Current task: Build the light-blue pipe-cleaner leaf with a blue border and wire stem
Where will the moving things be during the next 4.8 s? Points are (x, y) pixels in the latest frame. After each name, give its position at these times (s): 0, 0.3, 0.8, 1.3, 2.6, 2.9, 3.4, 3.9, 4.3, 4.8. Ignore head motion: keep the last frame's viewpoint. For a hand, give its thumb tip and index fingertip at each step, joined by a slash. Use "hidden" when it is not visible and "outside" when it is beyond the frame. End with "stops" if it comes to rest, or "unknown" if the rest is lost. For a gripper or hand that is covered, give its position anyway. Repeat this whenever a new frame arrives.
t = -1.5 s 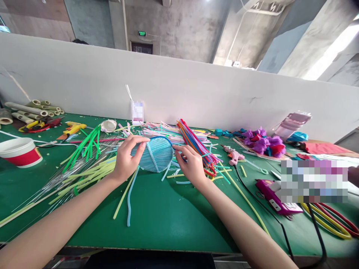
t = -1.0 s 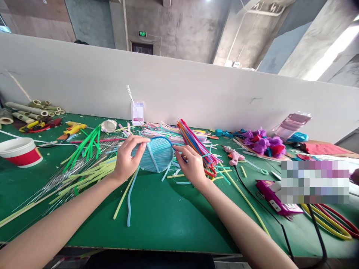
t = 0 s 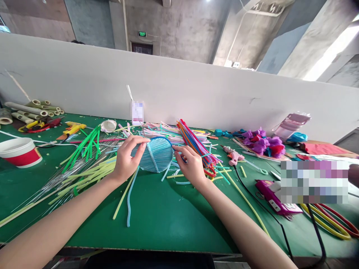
left hand: (144, 145)/(149, 142) (144, 144)/(149, 142) (145, 145)/(149, 143) (144, 144)/(149, 142) (144, 144)/(141, 137) (145, 144)/(142, 136) (146, 144)/(145, 139) (147, 144)/(147, 142) stops
right hand: (177, 153)/(172, 147) (177, 153)/(171, 147) (177, 153)/(171, 147) (177, 153)/(171, 147) (155, 142)/(149, 141) (156, 144)/(149, 143) (156, 144)/(150, 141) (154, 141)/(149, 135) (151, 141)/(151, 140) (151, 141)/(151, 141)

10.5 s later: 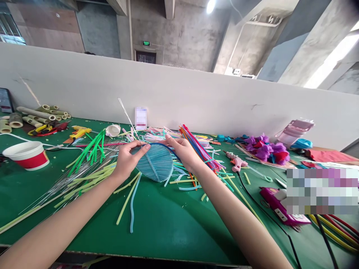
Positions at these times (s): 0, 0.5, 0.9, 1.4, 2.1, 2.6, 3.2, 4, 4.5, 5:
light-blue pipe-cleaner leaf with wire stem: (155, 163) (155, 162) (155, 162) (154, 162) (154, 161) (154, 162) (153, 158) (171, 161) (165, 159) (164, 158)
dark blue pipe cleaner: (169, 148) (169, 147) (168, 146) (168, 147) (161, 142) (161, 144) (169, 146) (181, 142) (182, 141) (183, 140)
left hand: (149, 146)/(147, 147) (149, 144)/(146, 146) (148, 145)/(147, 147) (148, 144)/(145, 147) (147, 144)/(145, 146) (148, 144)/(145, 147) (143, 142)/(141, 143) (154, 156)/(150, 158) (165, 148)/(163, 148) (161, 144)/(158, 146)
right hand: (165, 134)/(157, 143) (164, 139)/(159, 144) (160, 147)/(161, 148) (164, 140)/(160, 145) (160, 144)/(161, 147) (160, 145)/(162, 149) (173, 134)/(170, 140) (183, 149)/(179, 155) (174, 151)/(171, 152) (177, 151)/(177, 147)

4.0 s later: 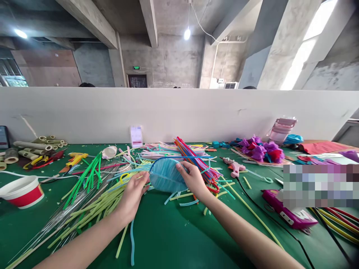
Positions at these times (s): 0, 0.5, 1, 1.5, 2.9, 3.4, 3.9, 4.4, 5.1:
light-blue pipe-cleaner leaf with wire stem: (167, 176) (161, 176) (160, 174) (159, 172) stops
dark blue pipe cleaner: (174, 156) (175, 155) (176, 154) (171, 148) (164, 147) stops
pink hot glue gun: (234, 167) (234, 167) (234, 167) (234, 165) (183, 153) (181, 153) (180, 153) (180, 152) (184, 151)
left hand: (149, 174)/(146, 177) (159, 165)/(158, 164) (155, 162)/(153, 163) (149, 160)/(149, 161) (149, 161)/(147, 164) stops
right hand: (176, 163)/(174, 169) (168, 166)/(166, 168) (172, 165)/(171, 161) (225, 167)/(237, 167) (180, 159)/(187, 154) (178, 160)/(185, 154) (178, 161)/(184, 154) (180, 160)/(185, 153) (186, 159)/(188, 153)

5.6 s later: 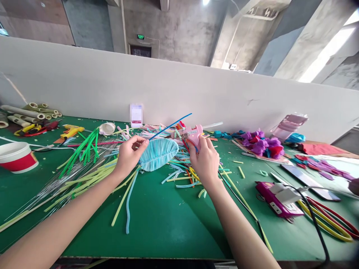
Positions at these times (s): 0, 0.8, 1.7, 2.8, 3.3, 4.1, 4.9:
dark blue pipe cleaner: (169, 126) (168, 125) (167, 124) (166, 124) (164, 123) (163, 122) (157, 123)
pink hot glue gun: (192, 135) (197, 137) (200, 137) (201, 139) (202, 139) (202, 142) (227, 151)
left hand: (150, 141)/(147, 145) (148, 141)/(145, 145) (146, 141)/(144, 144) (146, 140)/(143, 144) (144, 140)/(142, 143) (143, 140)/(141, 142) (153, 150)/(149, 142)
right hand: (192, 144)/(196, 139) (197, 145)/(199, 140) (201, 146)/(202, 139) (198, 146)/(203, 140) (200, 146)/(203, 141) (203, 149)/(203, 148) (221, 152)/(228, 154)

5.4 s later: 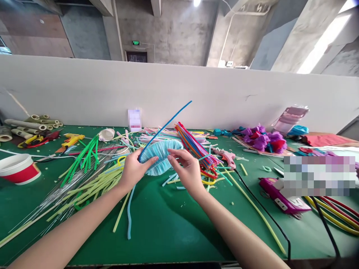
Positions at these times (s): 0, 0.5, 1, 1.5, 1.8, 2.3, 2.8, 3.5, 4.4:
light-blue pipe-cleaner leaf with wire stem: (160, 157) (161, 160) (161, 161) (163, 163) stops
dark blue pipe cleaner: (163, 127) (168, 132) (168, 132) (168, 134) (168, 139) (170, 143) (171, 146) (172, 146) (174, 147)
left hand: (158, 156)/(153, 152) (162, 159)/(156, 155) (162, 161)/(157, 155) (160, 161)/(156, 153) (160, 161)/(156, 157) (158, 159)/(147, 162) (158, 158)/(152, 160) (158, 158)/(153, 160) (156, 158)/(156, 148)
right hand: (170, 155)/(168, 151) (166, 158)/(165, 148) (167, 157)/(165, 149) (189, 132)/(183, 124) (183, 133)/(180, 137) (186, 141)/(183, 144) (185, 145)/(184, 147) (191, 147)/(185, 146) (195, 149)/(190, 148)

